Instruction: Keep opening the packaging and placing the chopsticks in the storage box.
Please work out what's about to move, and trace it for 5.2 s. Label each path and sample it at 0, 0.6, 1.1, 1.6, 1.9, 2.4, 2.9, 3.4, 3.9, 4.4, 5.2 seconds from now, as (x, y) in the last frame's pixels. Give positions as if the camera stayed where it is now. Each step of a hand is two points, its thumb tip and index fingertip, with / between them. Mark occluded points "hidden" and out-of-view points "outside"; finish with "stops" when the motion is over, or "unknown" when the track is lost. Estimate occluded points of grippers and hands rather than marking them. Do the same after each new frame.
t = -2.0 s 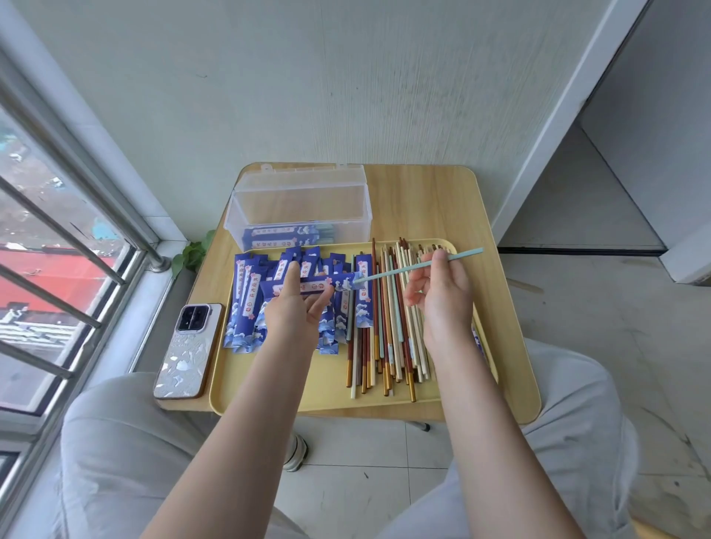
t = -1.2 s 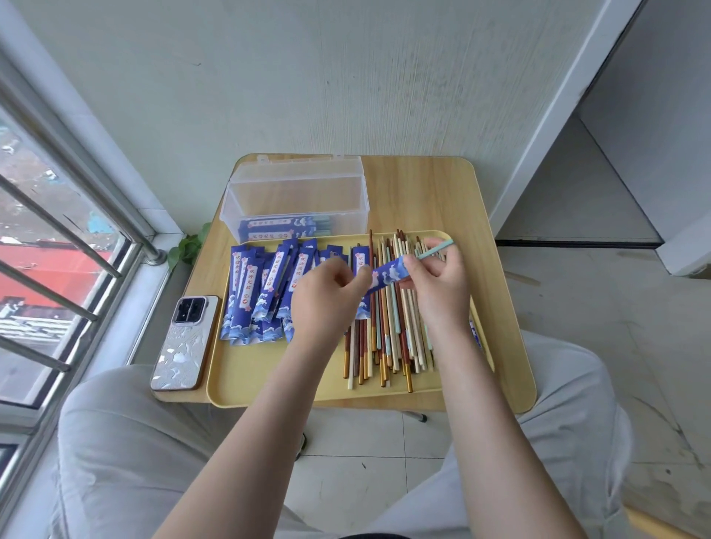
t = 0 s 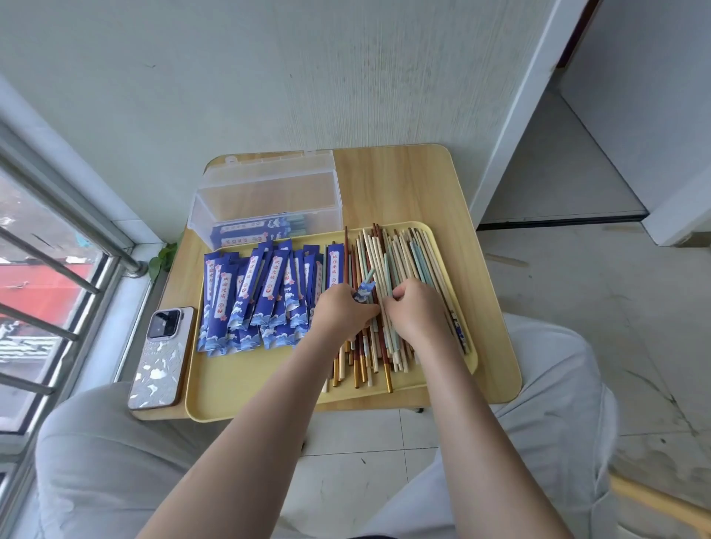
blue paper chopstick sleeve: (361, 296) (315, 319) (316, 317) (311, 298) (313, 261) (305, 238) (278, 200) (253, 216) stops
mint green chopstick: (368, 279) (310, 268) (318, 268) (312, 258) (311, 242) (305, 222) (290, 189) (267, 210) (267, 210) hidden hidden
mint green chopstick: (394, 278) (360, 234) (339, 223) (315, 249) (317, 240) (309, 221) (292, 192) (269, 212) (269, 212) hidden hidden
blue paper chopstick sleeve: hidden hidden hidden hidden hidden hidden hidden hidden (271, 271) (268, 257) (328, 270)
left hand: (375, 305)/(361, 307) (335, 278)/(319, 295) (339, 284)/(327, 301) (335, 274)/(306, 293) (329, 248)/(306, 277) (294, 211)/(298, 250) (259, 240)/(244, 213) (259, 246)/(246, 221) (271, 287)/(262, 285) (279, 260)/(276, 264) (336, 277)/(315, 288)
right hand: (391, 294)/(395, 294) (356, 241)/(349, 240) (329, 228)/(325, 243) (320, 227)/(314, 224) (319, 223)/(318, 216) (315, 212)/(307, 207) (322, 184)/(322, 181) (314, 193)/(305, 185) (298, 278)/(302, 282) (281, 274)/(301, 253) (345, 263)/(340, 247)

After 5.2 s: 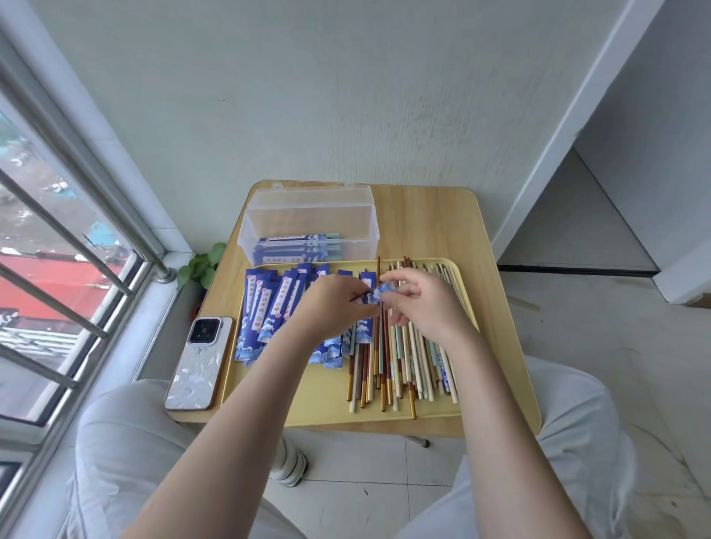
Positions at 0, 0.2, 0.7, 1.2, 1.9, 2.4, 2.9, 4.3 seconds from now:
blue paper chopstick sleeve: (369, 296) (358, 321) (382, 331) (382, 333) (382, 333) (380, 332) (376, 334) (380, 344)
mint green chopstick: hidden hidden hidden hidden hidden (399, 324) (407, 286) (402, 297)
left hand: (375, 303)/(355, 312) (382, 300)/(365, 320) (392, 302)/(390, 320) (388, 302)/(390, 320) (387, 301)/(388, 317) (384, 301)/(388, 316) (386, 304)/(383, 309) (408, 315)/(403, 317)
right hand: (386, 291)/(382, 276) (428, 295)/(424, 297) (405, 326)/(405, 314) (394, 325)/(404, 315) (392, 331)/(409, 298) (391, 327)/(405, 302) (413, 294)/(407, 286) (448, 314)/(455, 311)

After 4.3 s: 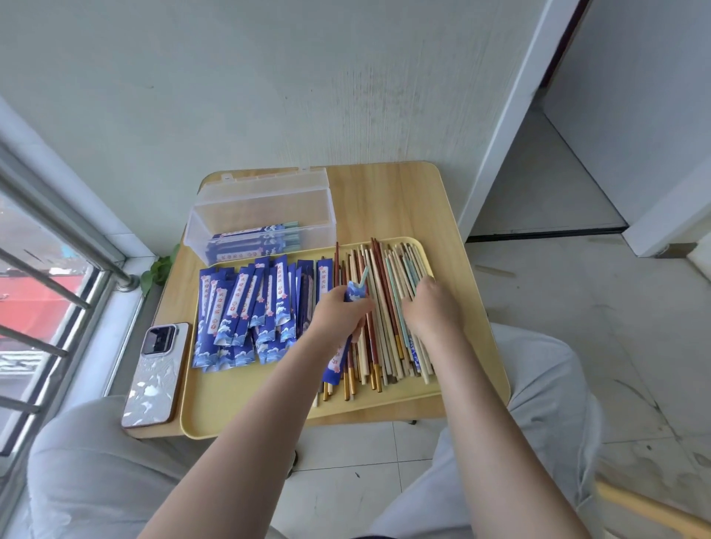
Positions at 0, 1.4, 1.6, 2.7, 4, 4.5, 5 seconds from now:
blue paper chopstick sleeve: (344, 333) (357, 314) (364, 314) (338, 344) (331, 361) (330, 355) (321, 224)
mint green chopstick: (362, 282) (371, 294) (385, 297) (345, 307) (341, 315) (336, 306) (335, 215)
mint green chopstick: hidden hidden (400, 320) (381, 280) (351, 275) (341, 293) (338, 217)
left hand: (370, 300)/(365, 303) (372, 318)/(368, 310) (372, 323)/(375, 317) (341, 270)/(355, 302) (337, 265)/(358, 310) (322, 256)/(357, 302) (280, 241)/(269, 226)
right hand: (412, 294)/(420, 290) (395, 314)/(400, 284) (385, 317)/(398, 283) (389, 271)/(370, 266) (347, 266)/(353, 250) (337, 286)/(329, 282) (373, 208)/(367, 206)

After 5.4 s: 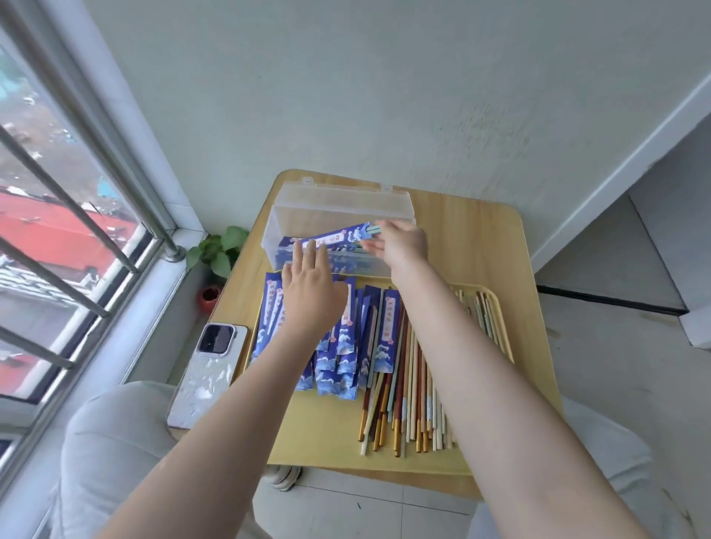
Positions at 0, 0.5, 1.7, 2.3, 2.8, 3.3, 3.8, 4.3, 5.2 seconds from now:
blue paper chopstick sleeve: (331, 239) (316, 241) stops
mint green chopstick: (355, 232) (335, 250) (335, 250) hidden hidden hidden hidden hidden hidden
mint green chopstick: (357, 235) (336, 253) (336, 253) hidden hidden hidden hidden hidden hidden
blue paper chopstick sleeve: hidden hidden (386, 301) (437, 351) (431, 366) (430, 366) (410, 361) (398, 354) (431, 375)
mint green chopstick: hidden hidden hidden hidden (473, 365) (473, 364) (481, 339) (501, 276) (453, 325)
left hand: (332, 278)/(316, 240) (333, 285)/(329, 273) (347, 279)/(357, 304) (455, 338)/(443, 349) (453, 354)/(443, 362) (452, 356)/(443, 362) (441, 343)/(419, 354) (427, 349)/(415, 355) (462, 357)/(450, 371)
right hand: (384, 228)/(378, 227) (383, 250)/(373, 252) (379, 300)/(378, 318) (495, 360)/(503, 354) (467, 353)/(479, 348) (461, 349)/(478, 368) (486, 316)/(469, 311) (489, 275)/(464, 298) (475, 359)/(498, 347)

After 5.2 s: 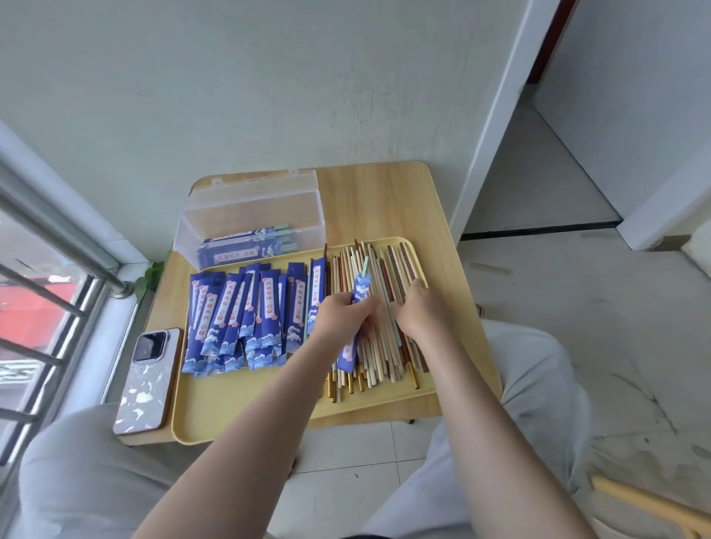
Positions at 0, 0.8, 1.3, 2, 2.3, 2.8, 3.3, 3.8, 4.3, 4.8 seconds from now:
blue paper chopstick sleeve: (353, 322) (349, 324) (351, 325) (354, 311) (346, 313) (334, 317) (295, 315) (275, 305) (266, 258) (251, 216)
mint green chopstick: (363, 273) (359, 276) (358, 273) (373, 270) (361, 266) (337, 267) (294, 266) (264, 259) (264, 236) (264, 204)
mint green chopstick: hidden hidden hidden hidden (392, 303) (383, 284) (323, 219) (277, 213) (270, 233) (266, 205)
left hand: (376, 299)/(370, 315) (373, 302)/(369, 314) (373, 299)/(369, 314) (375, 294)/(366, 304) (366, 288)/(359, 301) (351, 291)/(342, 298) (305, 290)/(287, 304) (282, 283)/(261, 298) (277, 253)/(249, 269) (238, 260)/(211, 232)
right hand: (395, 300)/(416, 284) (397, 308)/(402, 310) (383, 294)/(391, 310) (393, 302)/(400, 306) (391, 306)/(398, 305) (381, 275)/(374, 264) (323, 202)/(314, 223) (268, 203)/(269, 225) (272, 217)/(259, 223) (288, 191)/(284, 192)

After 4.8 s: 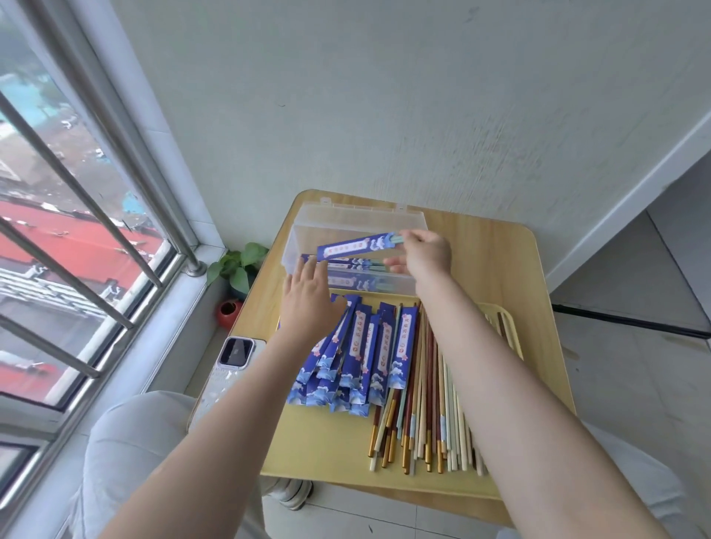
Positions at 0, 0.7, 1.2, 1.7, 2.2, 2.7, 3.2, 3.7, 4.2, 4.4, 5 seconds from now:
blue paper chopstick sleeve: (355, 246) (335, 259) stops
mint green chopstick: (378, 241) (360, 263) (360, 263) (360, 263) hidden hidden hidden hidden hidden hidden hidden
mint green chopstick: (379, 243) (361, 265) (361, 265) (361, 265) hidden hidden hidden hidden hidden hidden hidden
blue paper chopstick sleeve: (402, 346) (401, 346) (396, 318) (411, 347) (419, 365) (436, 388) (436, 389) (434, 383) (418, 384) (411, 392) (419, 400)
plain wooden chopstick: hidden hidden hidden hidden hidden hidden (514, 393) (494, 377) (516, 365) (532, 310) (533, 305)
left hand: (340, 292)/(320, 256) (353, 339)/(341, 316) (359, 340)/(349, 294) (431, 352)/(407, 355) (427, 336)/(433, 369) (446, 357)/(458, 387) (443, 357)/(456, 389) (441, 348)/(456, 378) (426, 338)/(446, 376) (420, 341)/(434, 391) (429, 362)/(436, 407)
right hand: (409, 237)/(402, 235) (388, 336)/(411, 324) (408, 330)/(411, 338) (436, 332)/(430, 340) (512, 359)/(507, 364) (517, 390)/(519, 388) (517, 393)/(522, 406) (494, 374)/(486, 359) (495, 351)/(483, 336) (530, 313)/(515, 315) (536, 305)/(515, 313)

